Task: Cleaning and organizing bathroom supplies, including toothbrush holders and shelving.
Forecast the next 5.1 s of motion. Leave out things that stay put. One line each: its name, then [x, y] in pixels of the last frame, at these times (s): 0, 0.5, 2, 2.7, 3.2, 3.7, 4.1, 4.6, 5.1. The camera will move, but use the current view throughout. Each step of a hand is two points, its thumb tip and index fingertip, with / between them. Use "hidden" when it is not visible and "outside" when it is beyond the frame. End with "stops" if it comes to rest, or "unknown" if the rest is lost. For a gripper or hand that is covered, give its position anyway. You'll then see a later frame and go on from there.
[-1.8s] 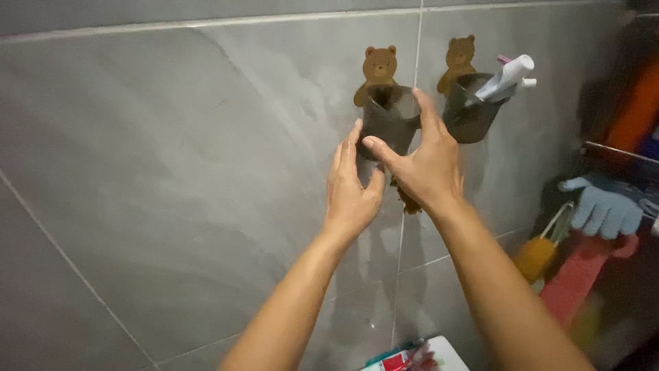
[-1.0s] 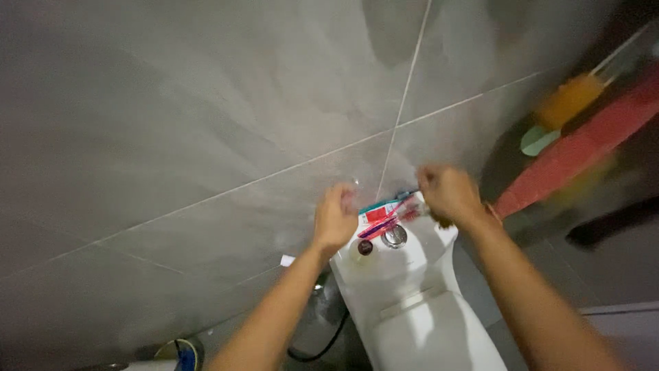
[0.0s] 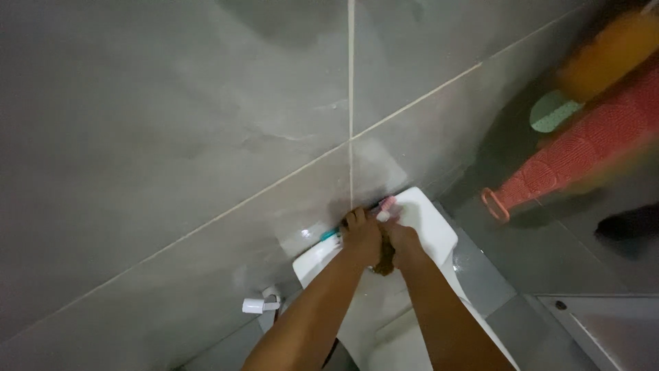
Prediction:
bunch of toothbrushes with red toothpaste tube: [375, 214] [383, 202] hidden hidden hidden hidden hidden hidden hidden
worn olive-yellow scouring sponge: [384, 253] [383, 238] hidden hidden hidden hidden hidden hidden outside
left hand: [377, 254]/[369, 217] [381, 231]/[368, 201] unknown
right hand: [380, 221]/[378, 229] [380, 206]/[372, 210] unknown

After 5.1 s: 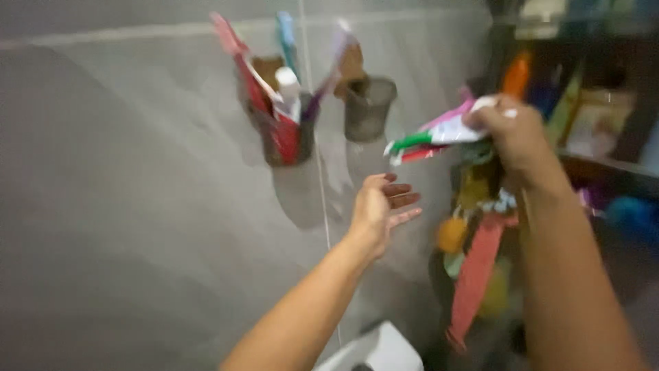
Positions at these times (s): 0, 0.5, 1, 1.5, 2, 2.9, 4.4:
smoky translucent plastic cup: [368, 108] [368, 108] [368, 108] [368, 108] [368, 108] [357, 129] [323, 309]
bunch of white, green and pink toothpaste tubes: [445, 131] [366, 314] [357, 330] [355, 341] stops
worn olive-yellow scouring sponge: [480, 163] [391, 342] [386, 352] [389, 348] [391, 219] [394, 198] [361, 344]
left hand: [385, 178]/[393, 174] [368, 331]/[363, 333] [351, 341]/[349, 350] [340, 346]/[335, 346] [339, 225]/[341, 219] [312, 155]/[351, 158] [327, 302]/[308, 295]
right hand: [472, 116]/[472, 112] [375, 310]/[374, 318] [377, 311]/[377, 329] [377, 324]/[380, 321] [381, 181]/[385, 185] [347, 153]/[387, 117] [349, 318]/[340, 317]

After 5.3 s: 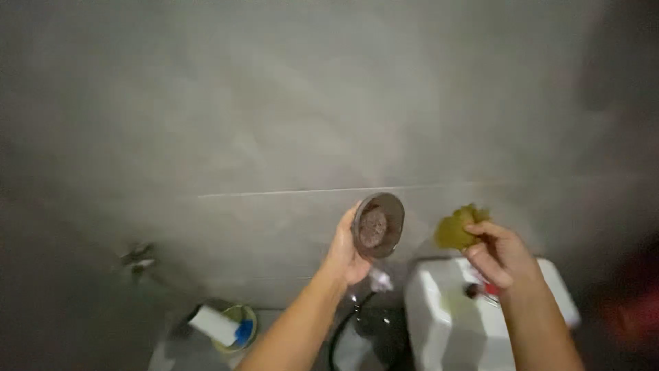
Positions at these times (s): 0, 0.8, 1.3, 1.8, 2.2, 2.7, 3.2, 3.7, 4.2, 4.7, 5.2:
smoky translucent plastic cup: [378, 226] [203, 280] [221, 267] [222, 270] [203, 281] [193, 274] [190, 279] [194, 270] [206, 268] [199, 273] [190, 271]
worn olive-yellow scouring sponge: [459, 228] [184, 221] [181, 236] [189, 238] [211, 273] [186, 269] [179, 263] [173, 273] [171, 276] [168, 280] [165, 284]
chrome tap lever handle: hidden [150, 232] [139, 236] [165, 229] [157, 243] stops
left hand: [356, 206]/[382, 207] [167, 290]/[192, 286] [191, 278]/[211, 278] [188, 279]/[209, 279] [163, 275]/[188, 278] [148, 268]/[157, 270] [139, 270]/[140, 269] [141, 263]/[152, 262] [164, 256]/[178, 257] [161, 260]/[173, 263] [134, 259]/[172, 259]
right hand: [474, 219]/[461, 212] [160, 241]/[192, 225] [179, 242]/[183, 231] [189, 230]/[194, 231] [209, 283]/[215, 272] [188, 262]/[195, 269] [176, 251]/[184, 255] [155, 280]/[173, 290] [126, 313]/[158, 298] [151, 314]/[166, 299] [156, 293]/[160, 291]

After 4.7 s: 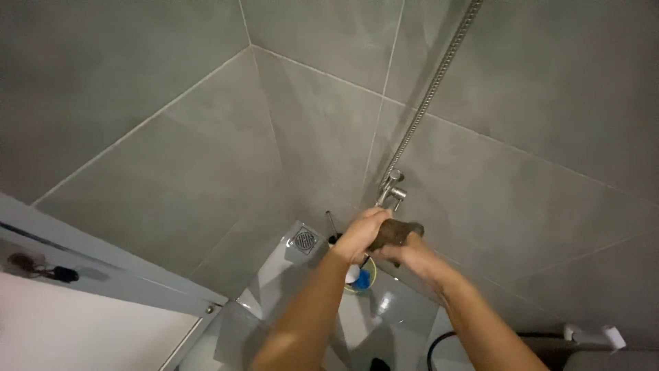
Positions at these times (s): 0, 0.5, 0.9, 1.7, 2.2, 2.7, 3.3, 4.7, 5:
smoky translucent plastic cup: [395, 236] [396, 232] [397, 229] [391, 244] [386, 223] [374, 219] [365, 224] [290, 254] [290, 254]
worn olive-yellow scouring sponge: [397, 232] [398, 235] [401, 232] [408, 226] [412, 218] [403, 224] hidden [362, 263] [330, 255]
left hand: [390, 211]/[394, 218] [386, 200]/[400, 215] [396, 201]/[398, 214] [394, 222]/[407, 243] [389, 215]/[383, 211] [371, 195]/[395, 201] [375, 209]/[394, 221] [348, 237]/[356, 237] [317, 253]/[324, 251]
right hand: [378, 253]/[381, 245] [393, 238]/[385, 237] [399, 241]/[394, 240] [380, 228]/[392, 241] [418, 204]/[418, 205] [397, 216]/[405, 197] [382, 246]/[382, 219] [360, 248]/[361, 245] [336, 239]/[330, 239]

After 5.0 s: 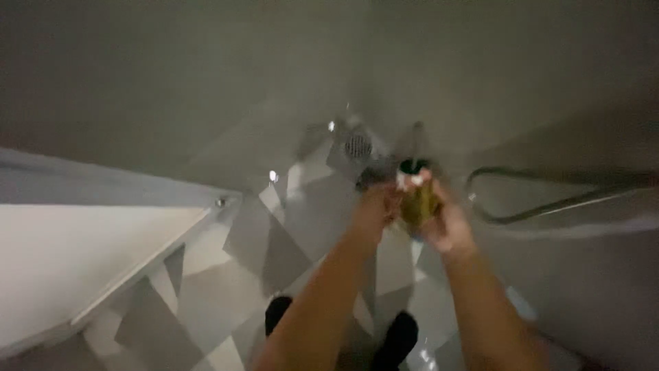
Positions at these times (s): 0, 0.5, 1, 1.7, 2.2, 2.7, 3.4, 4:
smoky translucent plastic cup: [368, 180] [388, 200] [402, 213] outside outside hidden hidden hidden
worn olive-yellow scouring sponge: [417, 203] [410, 241] [431, 250] [583, 237] outside outside hidden hidden
left hand: [387, 187]/[399, 187] [387, 192]/[377, 170] [396, 228]/[400, 218] [529, 243]/[530, 226] [580, 244]/[548, 218] outside unknown
right hand: [436, 181]/[426, 178] [419, 230]/[410, 224] [441, 236]/[432, 229] [591, 228]/[570, 235] outside outside unknown

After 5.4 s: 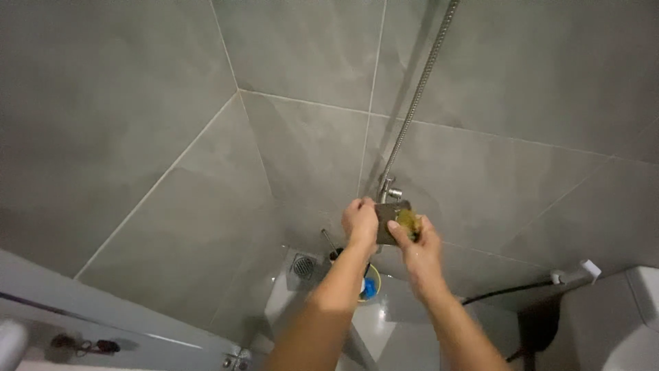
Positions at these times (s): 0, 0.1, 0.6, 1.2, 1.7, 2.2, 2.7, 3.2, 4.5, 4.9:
smoky translucent plastic cup: [392, 223] [381, 223] [385, 225] [390, 229] [384, 240] [370, 227] [361, 221] [402, 228] [372, 222] [365, 242]
worn olive-yellow scouring sponge: [407, 222] [392, 226] [389, 225] [383, 241] [398, 220] [387, 226] [400, 205] [419, 205] [391, 190] [399, 238]
left hand: [368, 202]/[370, 210] [363, 202]/[365, 207] [365, 201]/[362, 209] [376, 204]/[381, 213] [384, 214]/[401, 224] [373, 210]/[388, 214] [365, 203]/[383, 213] [397, 202]/[404, 210] [382, 233]/[364, 211] [372, 236]/[355, 237]
right hand: [393, 223]/[398, 221] [394, 226]/[389, 222] [400, 210]/[400, 218] [366, 250]/[379, 230] [379, 218]/[384, 223] [395, 213]/[399, 197] [382, 223]/[400, 205] [412, 201]/[407, 207] [385, 195]/[387, 184] [403, 223]/[395, 225]

